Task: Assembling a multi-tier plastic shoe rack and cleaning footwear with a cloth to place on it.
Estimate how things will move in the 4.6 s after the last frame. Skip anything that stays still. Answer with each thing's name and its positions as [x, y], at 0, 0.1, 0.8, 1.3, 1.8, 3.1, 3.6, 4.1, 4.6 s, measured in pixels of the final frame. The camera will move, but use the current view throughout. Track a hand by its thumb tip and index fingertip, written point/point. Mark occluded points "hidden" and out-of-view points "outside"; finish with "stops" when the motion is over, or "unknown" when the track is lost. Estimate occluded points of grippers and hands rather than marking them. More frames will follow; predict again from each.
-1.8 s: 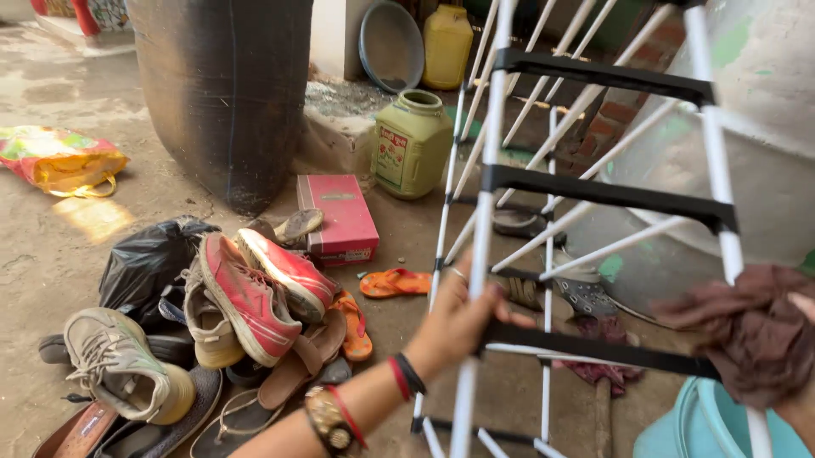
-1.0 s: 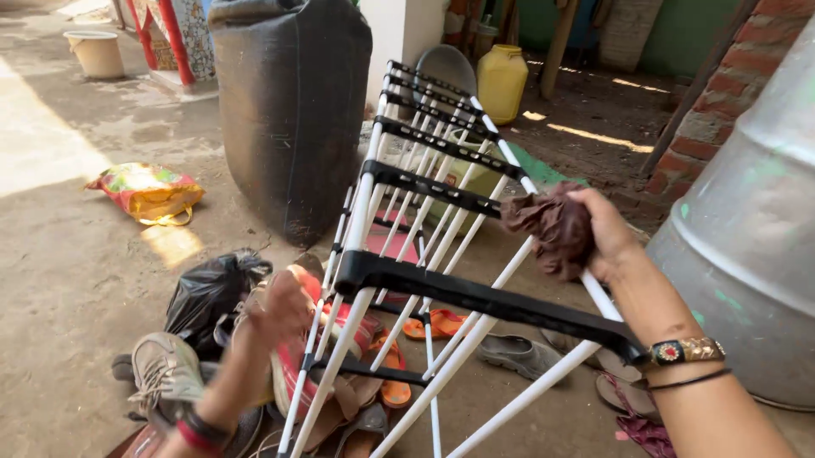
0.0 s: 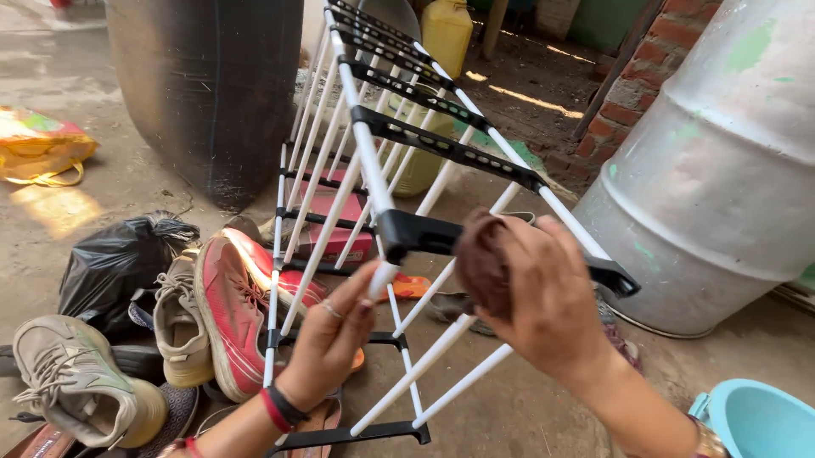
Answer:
white and black plastic shoe rack: [388, 216] [390, 221] [409, 221] [405, 241] [392, 234] [374, 211] [368, 211] stops
dark brown cleaning cloth: [484, 263] [511, 276] [586, 271] [509, 414] [464, 419] [451, 387] [406, 405] [451, 386] [377, 402]
left hand: [372, 307]/[381, 265] [376, 306]/[385, 266] [381, 302]/[389, 261] [400, 248]/[405, 213] [339, 382]/[345, 367] [314, 255]/[323, 282] [316, 256]/[322, 285] [303, 256]/[311, 285] [322, 259]/[325, 288]
right hand: [468, 292]/[497, 231] [501, 311]/[534, 247] [557, 292]/[575, 245] [512, 413]/[542, 394] [485, 404]/[469, 399] [447, 398]/[464, 367] [398, 409]/[432, 368] [446, 412]/[453, 366] [367, 423]/[388, 373]

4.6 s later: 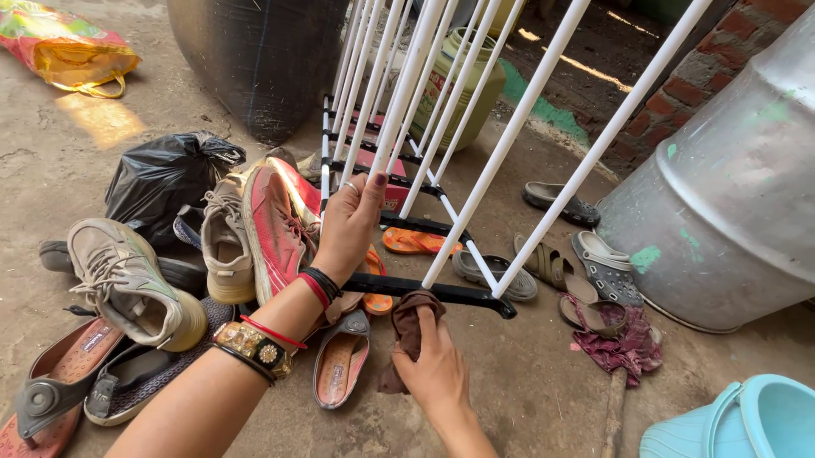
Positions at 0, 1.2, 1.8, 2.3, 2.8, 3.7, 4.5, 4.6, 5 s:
white and black plastic shoe rack: [427, 134] [428, 147] [429, 155] [427, 157] [417, 157] [427, 161] [466, 158] [456, 159] [470, 169]
dark brown cleaning cloth: [410, 331] [323, 376] [372, 347] [334, 373] [360, 356] [443, 361] [507, 361] [521, 358] [391, 377]
left hand: [379, 180]/[376, 212] [372, 201]/[373, 229] [383, 219]/[382, 245] [376, 220]/[377, 244] [367, 226]/[370, 247] [360, 233]/[362, 258] [422, 235]/[422, 256] [420, 234]/[422, 253] [439, 255]/[434, 276]
right hand: [398, 348]/[423, 306] [322, 362]/[334, 313] [402, 343]/[375, 323] [328, 365]/[352, 320] [353, 352]/[376, 314] [437, 369]/[455, 330] [508, 335]/[502, 346] [512, 340]/[496, 348] [395, 349]/[370, 339]

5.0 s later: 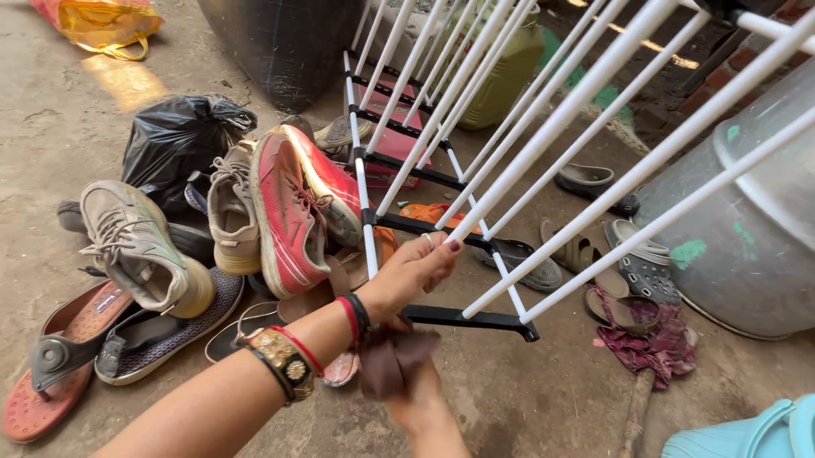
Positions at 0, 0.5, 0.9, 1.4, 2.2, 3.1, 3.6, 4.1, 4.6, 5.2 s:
white and black plastic shoe rack: [490, 146] [500, 144] [493, 164] [516, 159] [593, 218] [629, 235] [620, 205] [594, 230] stops
dark brown cleaning cloth: [392, 360] [463, 361] [550, 316] [563, 375] [576, 437] [491, 419] [546, 428] [534, 426] [542, 422] outside
orange sandal with grey strap: [340, 368] [340, 368] [340, 368] [340, 368] [340, 368] [340, 368] [340, 368] [340, 368] [340, 368] [345, 345]
left hand: [449, 239]/[443, 261] [453, 267]/[451, 282] [417, 273]/[427, 270] [457, 106]/[444, 85] [732, 272]/[696, 252] [680, 365]/[635, 344] [668, 312]/[622, 293] [406, 333]/[420, 331] [366, 350]/[352, 348] [368, 322]/[359, 331]
right hand: [398, 332]/[374, 320] [464, 342]/[470, 321] [562, 300]/[565, 264] unknown

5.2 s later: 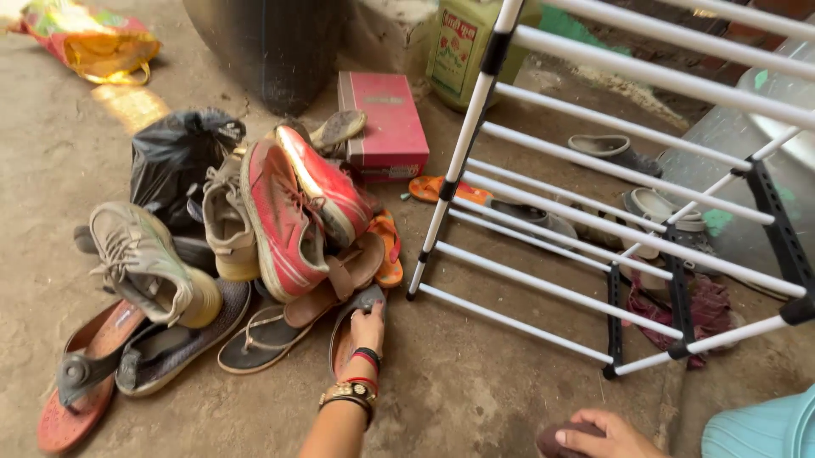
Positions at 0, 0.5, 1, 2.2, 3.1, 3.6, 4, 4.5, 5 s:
dark brown cleaning cloth: [564, 440] [503, 408] [416, 354] hidden [452, 373] [486, 356] [426, 354] [456, 348] [436, 331]
orange sandal with grey strap: [357, 324] [415, 361] [410, 361] [425, 380] [409, 383] [417, 345] [426, 342] [428, 329] [416, 323]
left hand: [378, 301]/[370, 311] [419, 356]/[423, 353] [401, 353]/[423, 350] [440, 402]/[438, 395] [443, 391]/[448, 386] [444, 368]/[426, 326] [418, 351]/[418, 324] [425, 357]/[416, 326] [424, 359]/[413, 337]
right hand: [562, 439]/[568, 438] [486, 397]/[478, 381] [414, 362]/[410, 350] [370, 418]/[359, 414] [451, 377]/[446, 369] [501, 330]/[502, 334] [422, 376]/[420, 357] [462, 338]/[471, 317] [454, 343]/[432, 324]

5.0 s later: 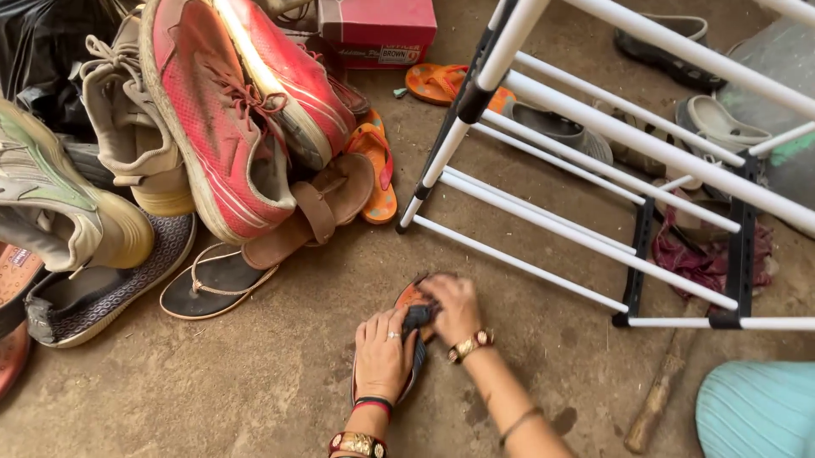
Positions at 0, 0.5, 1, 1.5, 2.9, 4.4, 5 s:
dark brown cleaning cloth: [430, 293] [426, 295] [428, 325] [533, 370] [520, 284] [485, 329] [436, 343]
left hand: [413, 335]/[402, 309] [416, 336]/[407, 314] [410, 324]/[396, 305] [392, 308]/[367, 301] [386, 362]/[382, 308] stops
right hand: [451, 308]/[426, 285] [455, 307]/[421, 294] [444, 336]/[427, 315] [549, 354]/[533, 327] [536, 294]/[515, 275] [484, 327]/[485, 311] [438, 353]/[429, 341]

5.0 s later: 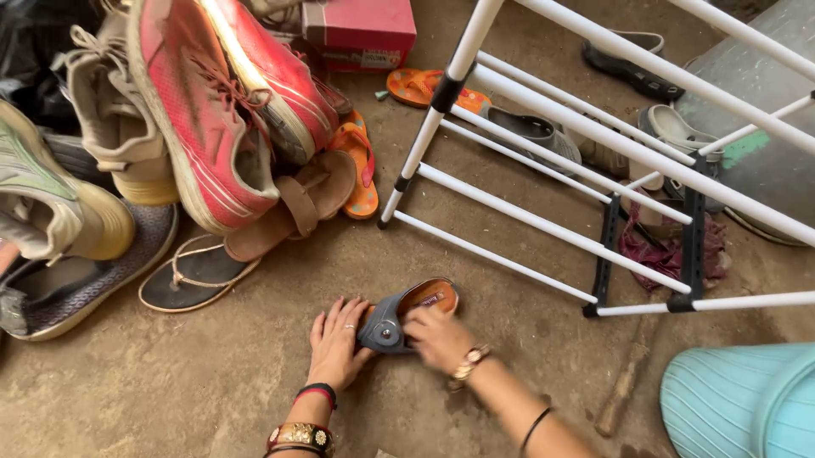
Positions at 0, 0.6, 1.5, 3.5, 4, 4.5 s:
dark brown cleaning cloth: [415, 333] [455, 286] [478, 335] hidden hidden hidden
orange sandal with grey strap: [401, 318] [403, 323] [389, 327] [445, 174] stops
red sneaker with white stripes: [201, 114] [201, 114] [201, 114] [201, 114] [201, 114] [199, 156]
left hand: [366, 350]/[362, 299] [375, 352]/[365, 303] [372, 290]/[361, 269] [390, 285]/[424, 256] [135, 207]/[107, 152] [193, 110]/[217, 88]
right hand: [417, 343]/[409, 332] [460, 285]/[453, 278] [478, 321]/[474, 305] unknown

